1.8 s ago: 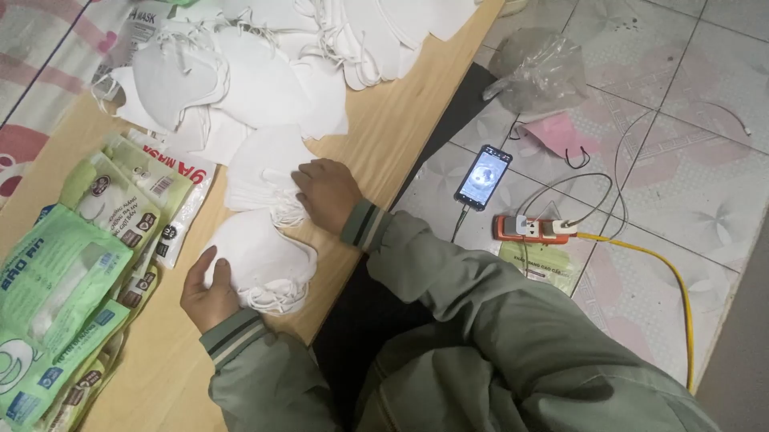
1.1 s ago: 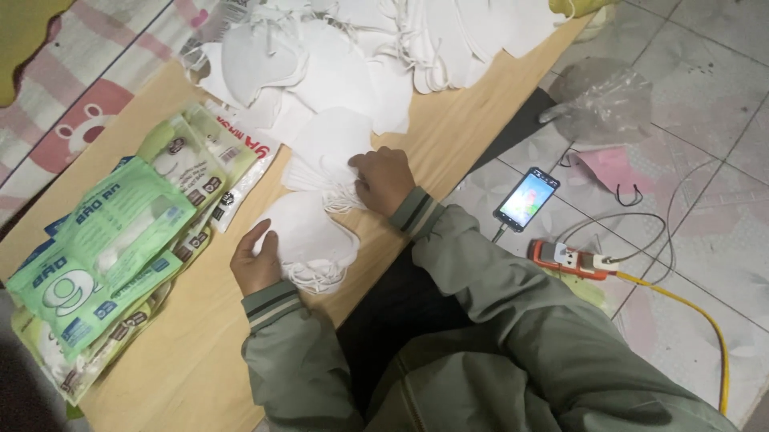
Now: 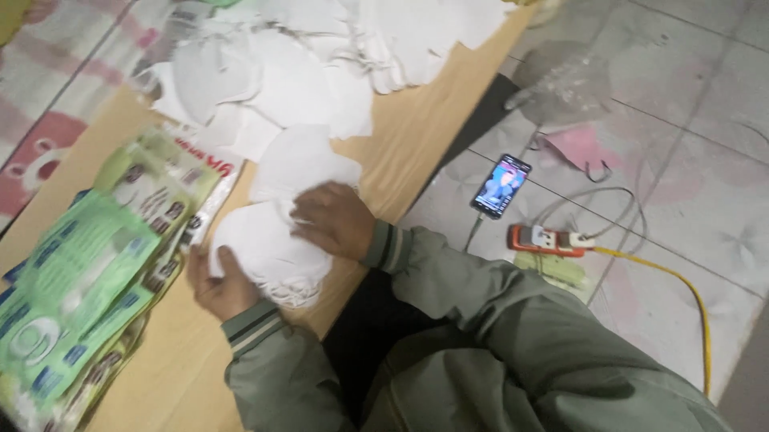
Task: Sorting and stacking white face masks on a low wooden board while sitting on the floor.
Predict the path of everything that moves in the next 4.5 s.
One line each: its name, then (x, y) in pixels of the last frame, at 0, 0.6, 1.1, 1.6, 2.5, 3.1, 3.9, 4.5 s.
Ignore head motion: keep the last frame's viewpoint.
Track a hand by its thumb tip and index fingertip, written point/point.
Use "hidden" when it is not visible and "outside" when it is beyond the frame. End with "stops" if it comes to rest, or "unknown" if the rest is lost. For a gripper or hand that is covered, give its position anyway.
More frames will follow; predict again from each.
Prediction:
white face mask: (300, 162) (298, 159) (261, 237) (279, 247) hidden hidden hidden hidden
white face mask: hidden hidden hidden hidden (301, 164) (266, 236) (288, 243) hidden
white face mask: hidden hidden hidden hidden hidden (308, 168) (281, 170) (274, 253)
left hand: (221, 249)/(203, 245) (241, 255)/(240, 249) (194, 256)/(229, 248) (237, 256)/(221, 244) (242, 255)/(234, 242) (234, 253)/(230, 244) (236, 257)/(230, 245) (242, 259)/(233, 245)
right hand: (293, 233)/(290, 215) (323, 179)/(321, 176) (286, 259)/(290, 254) (326, 194)/(314, 177) (331, 183)/(325, 179) (301, 256)/(295, 255) (320, 188)/(308, 180) (304, 239)/(286, 231)

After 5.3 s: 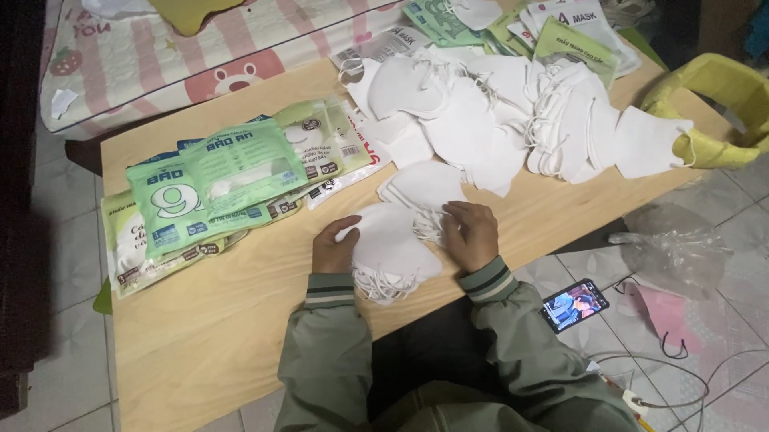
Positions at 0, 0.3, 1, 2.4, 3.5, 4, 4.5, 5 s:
white face mask: (427, 186) (431, 188) (389, 239) hidden hidden hidden hidden hidden
white face mask: hidden hidden hidden (419, 187) (393, 224) (392, 235) (391, 238) (386, 237)
right hand: (447, 218)/(444, 207) (448, 220)/(442, 207) (440, 220)/(446, 202) (439, 222)/(441, 201) (410, 253)/(407, 246) (417, 242)/(430, 209) (430, 225)/(429, 216) (416, 235)/(421, 224)

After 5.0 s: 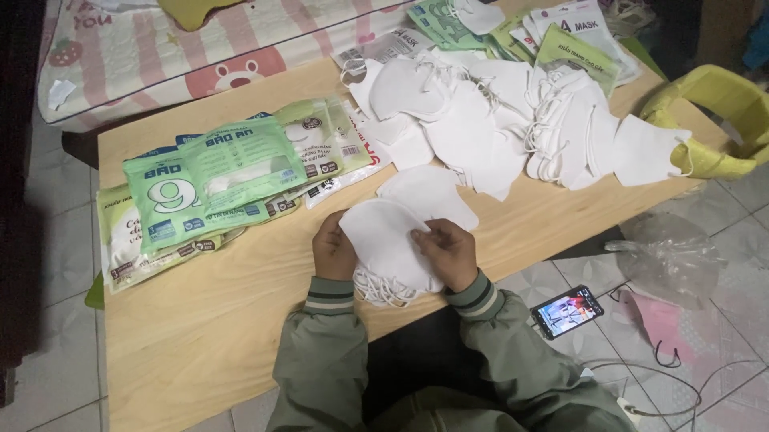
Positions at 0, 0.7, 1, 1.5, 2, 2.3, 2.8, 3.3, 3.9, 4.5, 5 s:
white face mask: hidden hidden hidden (416, 189) (428, 183) (395, 218) (386, 234) (391, 238) hidden hidden hidden
white face mask: hidden hidden hidden hidden hidden hidden (417, 187) (426, 176) (387, 233) (388, 236) hidden
white face mask: hidden hidden hidden hidden hidden hidden hidden hidden (416, 186) (423, 185) (385, 232)
left hand: (346, 221)/(352, 211) (339, 218)/(347, 211) (336, 213)/(351, 205) (351, 227)/(337, 199) (356, 230)/(359, 215) (350, 215)/(359, 215) (355, 228)/(339, 200) (356, 229)/(358, 215) (355, 226)/(348, 205) (355, 229)/(358, 216) (350, 223)/(354, 221)
right hand: (416, 236)/(422, 226) (443, 223)/(446, 218) (435, 211)/(439, 206) (435, 223)/(441, 197) (451, 205)/(454, 200) (415, 242)/(415, 231) (434, 225)/(436, 206) (451, 205)/(452, 201) (430, 228)/(427, 209) (453, 209)/(454, 204) (396, 267)/(396, 256)

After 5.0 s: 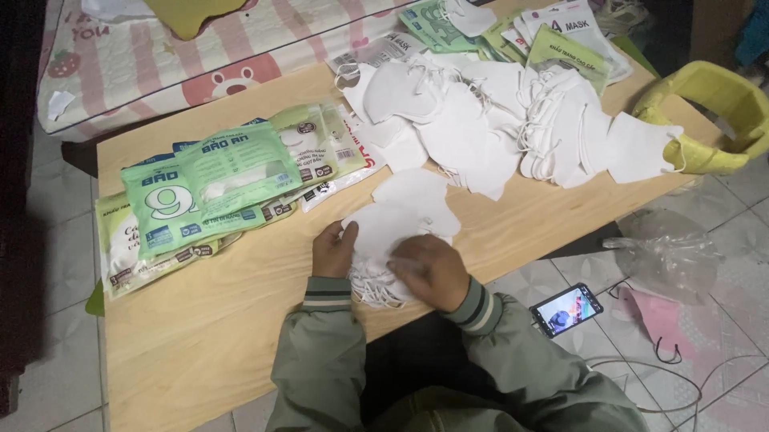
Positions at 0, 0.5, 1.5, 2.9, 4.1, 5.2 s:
white face mask: (415, 192) (411, 191) (380, 233) hidden hidden hidden
white face mask: hidden hidden hidden (444, 182) (392, 226) (391, 237)
right hand: (393, 268)/(393, 258) (432, 226)/(430, 215) (417, 235)/(412, 218) (414, 218)/(411, 212) (414, 201)/(414, 195) (483, 154)/(482, 152)

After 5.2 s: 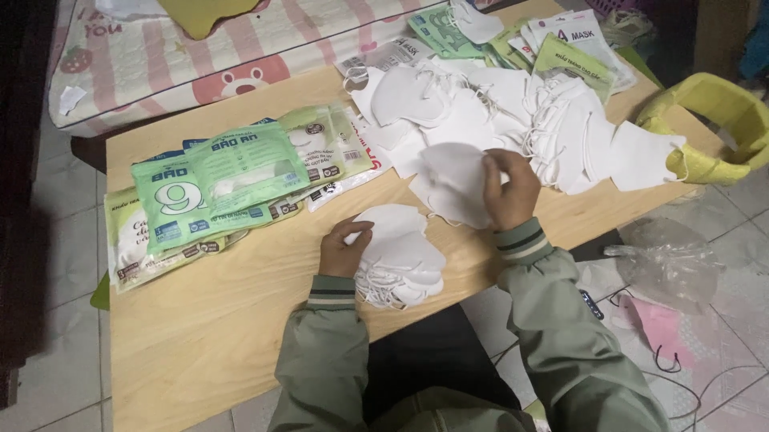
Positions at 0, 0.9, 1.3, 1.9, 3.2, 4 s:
stack of white face masks: (396, 258) (396, 258) (396, 258) (396, 258) (451, 196) (508, 193)
white face mask: (457, 182) (393, 232) (394, 231) hidden hidden hidden
white face mask: hidden (441, 186) (438, 179) (380, 219) (374, 231) (378, 235)
left hand: (368, 229)/(369, 220) (363, 226)/(359, 218) (364, 225)/(359, 217) (356, 222)/(352, 209) (350, 227)/(346, 219) (360, 227)/(344, 211)
right hand: (490, 156)/(489, 154) (455, 180)/(472, 153) (466, 158)/(468, 153) (410, 209)/(416, 186) (465, 203)/(482, 175) (412, 237)/(414, 231)

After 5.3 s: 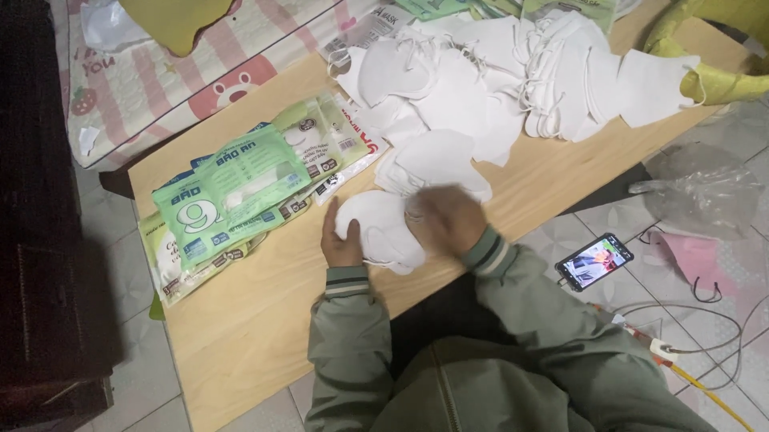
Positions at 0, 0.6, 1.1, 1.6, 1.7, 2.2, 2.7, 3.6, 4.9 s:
white face mask: hidden hidden (443, 156) (439, 148) (438, 150) (376, 214) (386, 222) hidden hidden
white face mask: hidden hidden hidden hidden hidden (444, 158) (438, 151) (379, 208) hidden
white face mask: hidden hidden hidden hidden hidden hidden hidden (441, 164) (385, 231)
left hand: (354, 220)/(332, 199) (350, 216)/(352, 208) (358, 215)/(328, 195) (356, 218)/(347, 202) (352, 216)/(347, 203) (356, 216)/(342, 203) (359, 218)/(350, 202) (339, 215)/(346, 211) (333, 215)/(344, 211)
right hand: (423, 210)/(417, 195) (425, 202)/(426, 192) (414, 216)/(410, 202) (453, 174)/(451, 169) (442, 181)/(443, 175) (386, 247)/(386, 241) (454, 181)/(450, 173) (399, 237)/(397, 231) (422, 210)/(419, 207)

